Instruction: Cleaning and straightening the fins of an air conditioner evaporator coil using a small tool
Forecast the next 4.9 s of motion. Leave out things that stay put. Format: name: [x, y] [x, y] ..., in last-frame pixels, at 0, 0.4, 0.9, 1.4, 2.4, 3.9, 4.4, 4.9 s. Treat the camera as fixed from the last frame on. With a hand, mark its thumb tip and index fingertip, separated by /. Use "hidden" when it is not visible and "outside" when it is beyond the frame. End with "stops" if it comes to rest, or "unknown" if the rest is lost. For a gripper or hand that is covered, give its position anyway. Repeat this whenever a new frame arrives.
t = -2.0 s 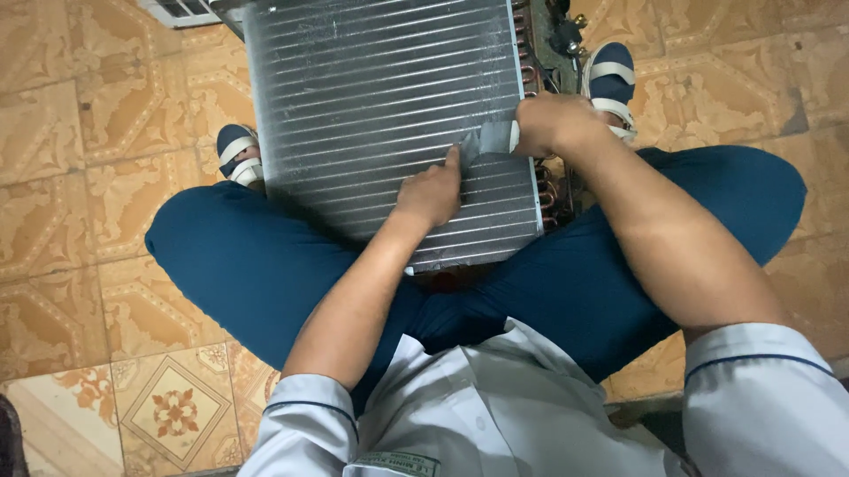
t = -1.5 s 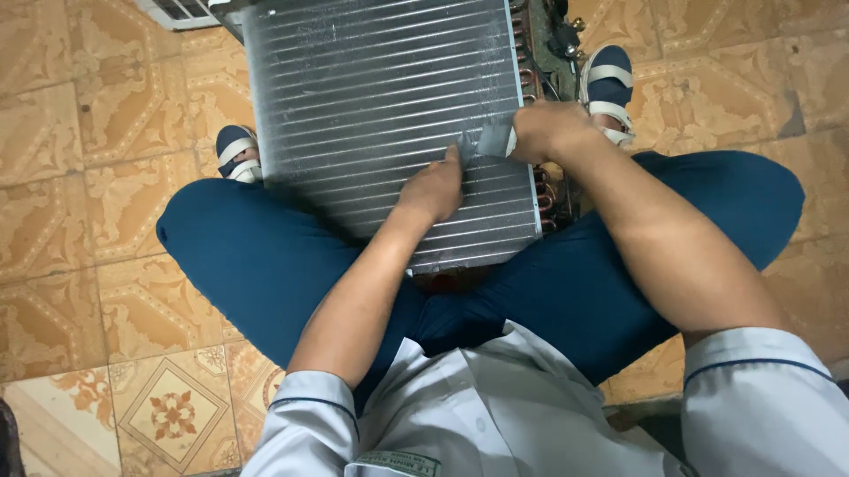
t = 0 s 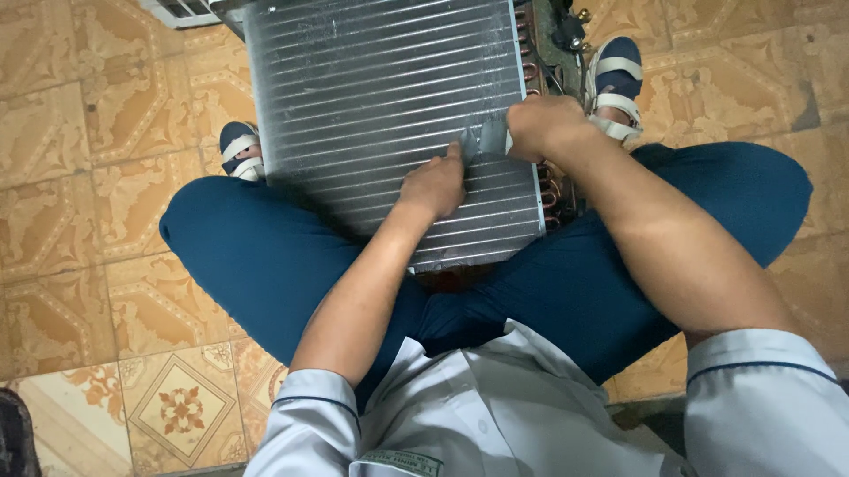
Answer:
right hand: [528, 141]/[533, 143] [522, 140]/[526, 142] [510, 145]/[516, 142] [512, 146]/[517, 145] [517, 140]/[518, 145] [517, 145]/[523, 138] [515, 145]/[523, 145] [521, 140]/[516, 144]

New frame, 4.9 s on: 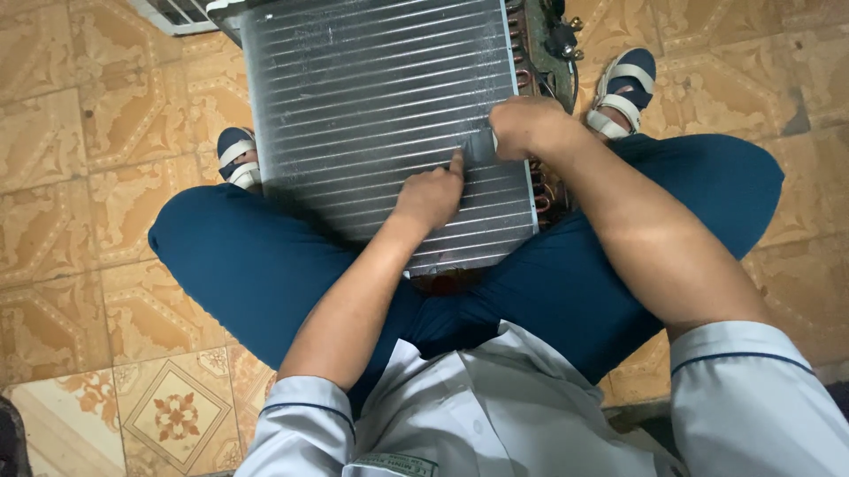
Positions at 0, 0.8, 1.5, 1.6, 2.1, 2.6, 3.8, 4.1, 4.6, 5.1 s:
small gray metal fin scraper with white handle: [483, 144] [492, 114] [481, 128] [482, 129] [473, 129] [471, 136] [471, 130] [469, 129] stops
left hand: [447, 187]/[452, 156] [437, 172]/[438, 132] [425, 176]/[424, 149] [427, 177]/[425, 147] [429, 176]/[429, 149] stops
right hand: [516, 141]/[511, 146] [529, 126]/[528, 126] [511, 128]/[505, 120] [507, 132]/[501, 120] [502, 140]/[491, 125] [487, 150]/[494, 134] [495, 144]/[498, 133] [502, 141]/[502, 135] [502, 139]/[502, 131] [498, 137]/[499, 127]

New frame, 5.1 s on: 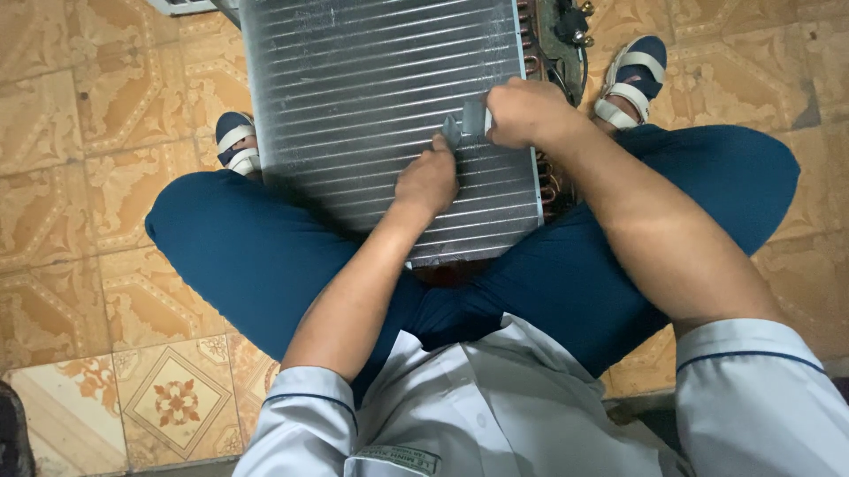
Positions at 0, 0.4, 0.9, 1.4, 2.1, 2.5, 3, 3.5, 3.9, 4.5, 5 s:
left hand: [439, 170]/[432, 140] [441, 173]/[432, 137] [442, 175]/[436, 137] [441, 173]/[436, 137] [444, 176]/[436, 136] [442, 175]/[437, 134] [444, 176]/[437, 139] [444, 181]/[437, 136] [446, 182]/[438, 137] [443, 181]/[436, 138] [448, 187]/[434, 142]
right hand: [504, 131]/[505, 121] [506, 130]/[504, 120] [504, 133]/[506, 128] [490, 129]/[506, 146] [482, 132]/[485, 136] [498, 123]/[500, 118] [500, 129]/[507, 135] [497, 131]/[502, 136] [487, 131]/[490, 131] [500, 127]/[503, 127] [494, 131]/[504, 131]

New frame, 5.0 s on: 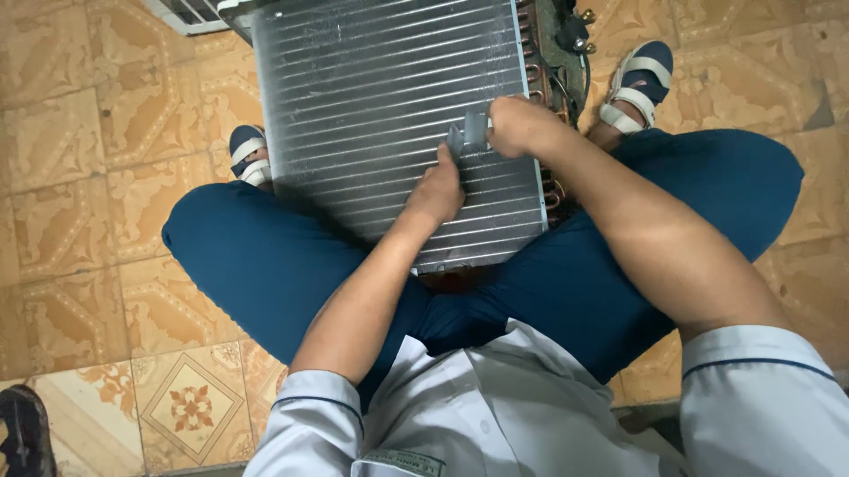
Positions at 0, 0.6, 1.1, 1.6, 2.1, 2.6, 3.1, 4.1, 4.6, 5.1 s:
left hand: [452, 190]/[437, 146] [457, 192]/[440, 148] [465, 181]/[447, 151] stops
right hand: [497, 134]/[507, 134] [495, 137]/[502, 149] [500, 147]/[506, 165] [494, 149]/[505, 170] [501, 143]/[510, 161] [503, 146]/[509, 163] [501, 146]/[505, 163] [506, 149]/[506, 166] [493, 149]/[500, 163] [503, 145]/[505, 152]

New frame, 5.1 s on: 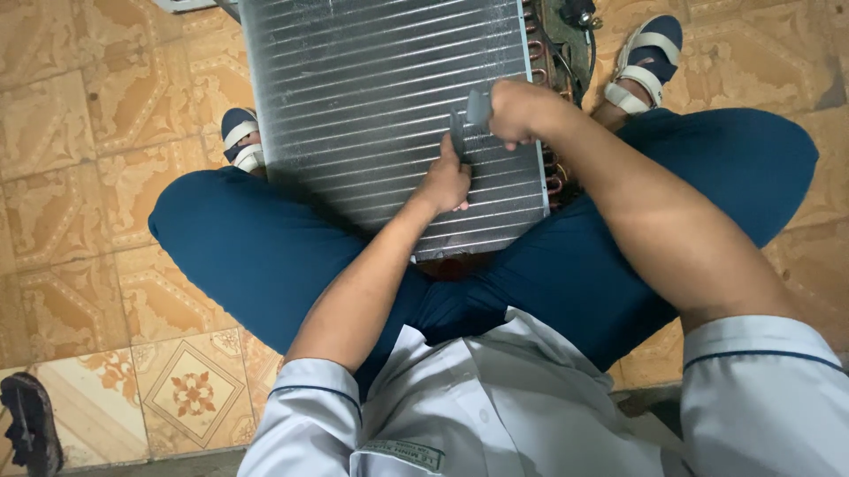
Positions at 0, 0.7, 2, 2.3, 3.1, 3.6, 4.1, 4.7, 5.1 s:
small gray metal fin scraper with white handle: [479, 107] [478, 120] [469, 124] [479, 106] [475, 112] [474, 111] [478, 115] [475, 116] [470, 126]
right hand: [504, 130]/[506, 137] [508, 134]/[512, 152] [489, 145]/[497, 158] [510, 135]/[510, 144] [502, 133]/[507, 152] [501, 137]/[502, 146] [507, 138]/[508, 152] [502, 140]/[507, 153] [495, 146]/[498, 160]

